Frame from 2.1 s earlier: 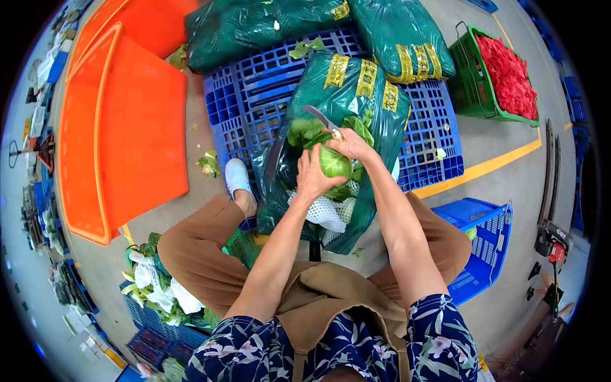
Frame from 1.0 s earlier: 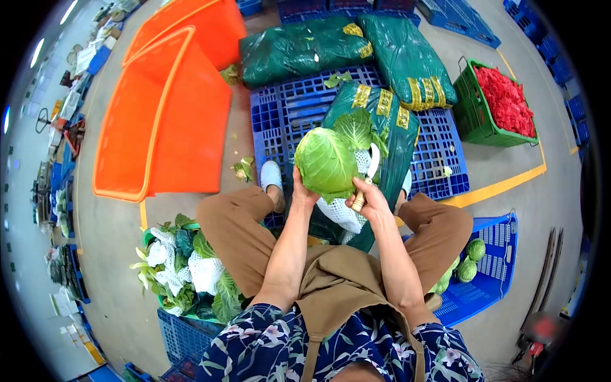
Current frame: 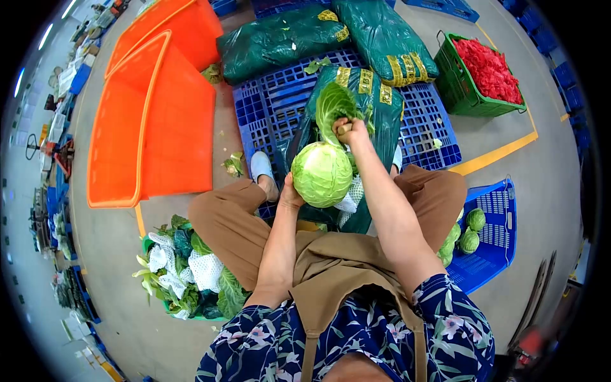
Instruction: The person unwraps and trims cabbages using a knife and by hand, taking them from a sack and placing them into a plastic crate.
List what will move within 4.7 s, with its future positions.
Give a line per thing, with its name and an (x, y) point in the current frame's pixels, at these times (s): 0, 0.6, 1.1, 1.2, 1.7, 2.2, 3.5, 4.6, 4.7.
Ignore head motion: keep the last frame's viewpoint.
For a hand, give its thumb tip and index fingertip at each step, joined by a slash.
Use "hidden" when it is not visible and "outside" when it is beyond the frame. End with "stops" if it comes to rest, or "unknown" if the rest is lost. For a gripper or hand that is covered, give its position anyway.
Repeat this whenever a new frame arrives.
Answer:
knife with wooden handle: (346, 127) (376, 170) (359, 158) (368, 154) (519, 183) hidden (322, 173) (330, 177) (329, 174)
green cabbage: (322, 174) (333, 179) (326, 191) (327, 191) (473, 179) (448, 255) hidden hidden hidden
green cabbage: hidden hidden hidden hidden hidden hidden (314, 178) (312, 164) (311, 163)
white foam net: hidden hidden hidden hidden hidden hidden (314, 178) (312, 164) (311, 163)
large cabbage leaf: (334, 108) (368, 121) (358, 118) (343, 122) (314, 120) stops
left hand: (289, 172)/(314, 161) (302, 166)/(329, 161) (291, 184)/(319, 172) (289, 182)/(318, 170) (483, 166)/(475, 135) (309, 157)/(310, 159) (306, 167)/(302, 170) (312, 154)/(311, 152) (311, 151)/(309, 151)
right hand: (347, 115)/(345, 115) (372, 154)/(369, 142) (354, 139)/(347, 141) (354, 149)/(350, 152) (500, 188)/(492, 165) (449, 268)/(446, 258) (319, 178)/(320, 178) (325, 175)/(326, 172) (324, 173)/(325, 169)

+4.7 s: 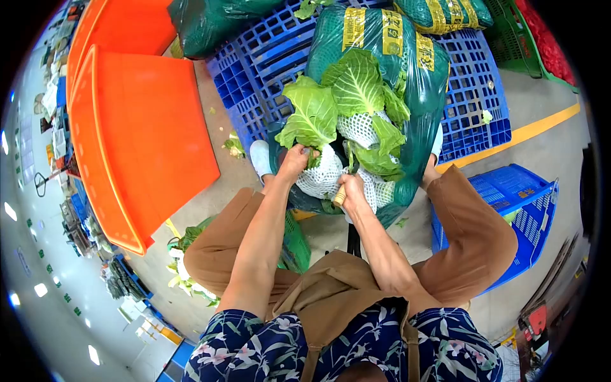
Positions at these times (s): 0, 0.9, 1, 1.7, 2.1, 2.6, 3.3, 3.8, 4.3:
knife with wooden handle: (347, 178) (428, 124) (409, 125) (429, 119) (395, 124) (420, 121) (397, 125) (375, 141) (389, 119)
green cabbage: (321, 173) (382, 132) (383, 136) (383, 141) (374, 140) (382, 141) (372, 148) (365, 152) (369, 142)
white foam net: (321, 174) (392, 125) (391, 116) (388, 157) (363, 118) (386, 154) (374, 164) (366, 135) (357, 107)
left hand: (320, 151)/(318, 147) (392, 118)/(374, 92) (393, 120)/(379, 97) (356, 149)/(354, 132) (375, 146)/(366, 124) (394, 156)/(354, 116) (372, 169)/(357, 129) (370, 157)/(355, 121) (378, 158)/(353, 114)
right hand: (340, 180)/(342, 169) (405, 137)/(412, 127) (395, 133)/(406, 122) (421, 120)/(423, 126) (391, 130)/(398, 127) (412, 133)/(420, 123) (380, 138)/(401, 122) (369, 150)/(386, 132) (381, 130)/(390, 123)

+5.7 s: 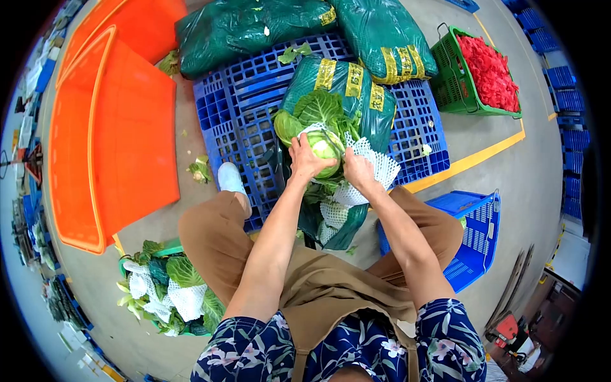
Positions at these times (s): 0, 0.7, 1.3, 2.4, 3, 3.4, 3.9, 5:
knife with wooden handle: (339, 147) (342, 142) (351, 155) (323, 153) (334, 133) (354, 133) hidden (459, 236)
green cabbage: (321, 154) (325, 150) (326, 152) (302, 168) (288, 183) (271, 169) (506, 260) hidden
white foam net: (320, 132) (320, 132) (320, 132) (304, 143) (332, 159) (347, 178) (384, 238) (284, 148)
left hand: (333, 164)/(305, 135) (340, 162)/(314, 132) (336, 164)/(313, 134) (314, 180)/(288, 159) (264, 182)/(282, 177) (241, 168)/(271, 151) (460, 227)/(459, 166) (275, 126)/(276, 111)
right hand: (348, 164)/(350, 157) (354, 154)/(354, 151) (359, 170)/(360, 165) (312, 157)/(315, 141) (332, 137)/(329, 130) (342, 146)/(348, 135) (502, 270)/(505, 243) (452, 234)/(449, 235)

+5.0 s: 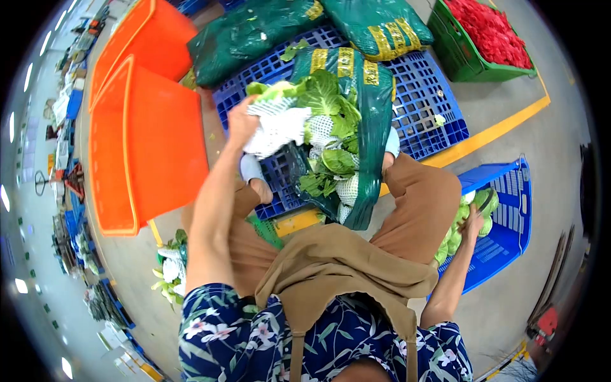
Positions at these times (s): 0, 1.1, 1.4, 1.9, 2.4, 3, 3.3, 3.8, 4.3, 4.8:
knife with wooden handle: (482, 206) (378, 168) (380, 165) (383, 159) (386, 154) (343, 161) (338, 166) (332, 156) (326, 163) (337, 134)
green cabbage: (349, 188) (349, 188) (349, 188) (349, 188) (349, 188) (349, 188) (349, 188) (319, 176) (318, 183) (313, 123)
white foam net: (276, 127) (204, 242) (192, 265) stops
white foam net: (349, 188) (349, 188) (349, 188) (349, 188) (349, 188) (349, 188) (349, 188) (318, 176) (316, 182) (310, 122)
green plastic sack: (342, 129) (342, 129) (342, 129) (344, 134) (338, 142) (314, 134) (318, 137) (318, 130) (324, 123) (324, 123)
left hand: (261, 109)/(260, 97) (228, 251)/(225, 243) (179, 248)/(167, 233) (322, 216)/(326, 210) (296, 217)/(300, 215) (230, 181)/(233, 179) (251, 188)/(251, 184) (300, 165)/(295, 171) (302, 163)/(304, 171) (301, 109)/(293, 104)
right hand: (473, 204)/(472, 207) (361, 182)/(377, 187) (350, 193)/(366, 195) (355, 175)/(366, 182) (379, 167)/(385, 163) (333, 174)/(337, 172) (332, 177)/(338, 174) (325, 171)/(331, 170) (321, 173)/(327, 166) (320, 140)/(327, 126)

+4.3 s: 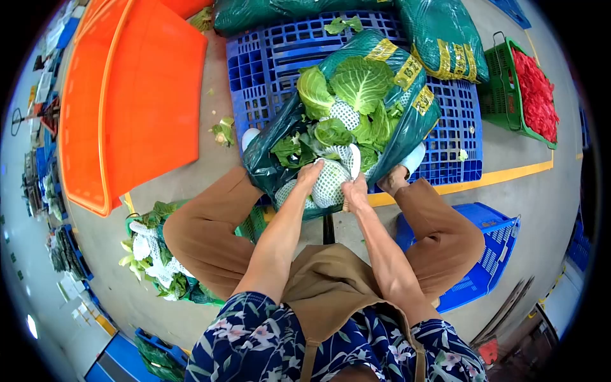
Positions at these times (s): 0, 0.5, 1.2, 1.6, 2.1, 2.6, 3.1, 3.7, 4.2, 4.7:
knife with wooden handle: (352, 172) (391, 158) (402, 140) (381, 111) (385, 89) (380, 113) (374, 140) hidden hidden (404, 133)
green cabbage: (329, 182) (362, 130) (366, 132) (360, 109) (353, 102) (322, 120) (348, 106) (353, 100) (354, 99) (361, 134)
white foam net: (329, 182) (365, 132) (375, 135) (367, 107) (362, 86) (346, 98) (362, 101) stops
left hand: (323, 160)/(318, 166) (373, 123)/(362, 109) (375, 125)/(366, 127) (371, 81)/(370, 80) (371, 126)/(360, 93) (326, 145)/(301, 119) (360, 131)/(333, 86) (362, 129)/(345, 76) (365, 127)/(345, 76) (351, 130)/(338, 118)
right hand: (346, 182)/(351, 174) (372, 160)/(381, 142) (387, 148)/(396, 124) (371, 115)/(387, 95) (379, 92)/(382, 96) (363, 99)/(366, 94) (370, 139)/(376, 139) (371, 140)/(379, 134) (374, 132)/(380, 129) (388, 130)/(390, 133)

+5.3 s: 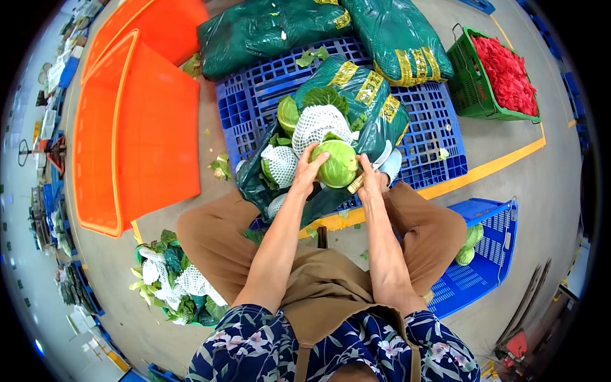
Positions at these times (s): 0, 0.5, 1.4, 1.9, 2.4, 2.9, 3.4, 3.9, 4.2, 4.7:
knife with wooden handle: (370, 170) hidden hidden (358, 165) (348, 167) (326, 171) (329, 188) (341, 196) (329, 171) (316, 213)
green cabbage: (335, 163) (330, 189) (350, 165) (306, 168) (299, 157) (276, 188) (256, 207) (221, 195) (227, 199) (268, 205)
cabbage leaf: hidden hidden (337, 254) (308, 230) (294, 208) hidden hidden hidden hidden hidden
large cabbage leaf: hidden hidden hidden hidden hidden (283, 202) (275, 226) (299, 205) (282, 195) (282, 195)
left hand: (328, 153)/(319, 144) (305, 173)/(313, 156) (337, 255)/(337, 243) (308, 225)/(306, 212) (299, 182)/(295, 167) (234, 185)/(274, 167) (225, 206)/(252, 182) (200, 216)/(217, 185) (196, 220)/(220, 188) (225, 216)/(248, 193)
right hand: (363, 154)/(361, 160) (369, 173)/(342, 167) (378, 180)/(355, 164) (346, 168)/(325, 155) (339, 159)/(329, 151) (299, 182)/(306, 184) (309, 166)/(326, 167) (341, 170)/(349, 177) (309, 166)/(313, 170) (313, 190)/(293, 192)

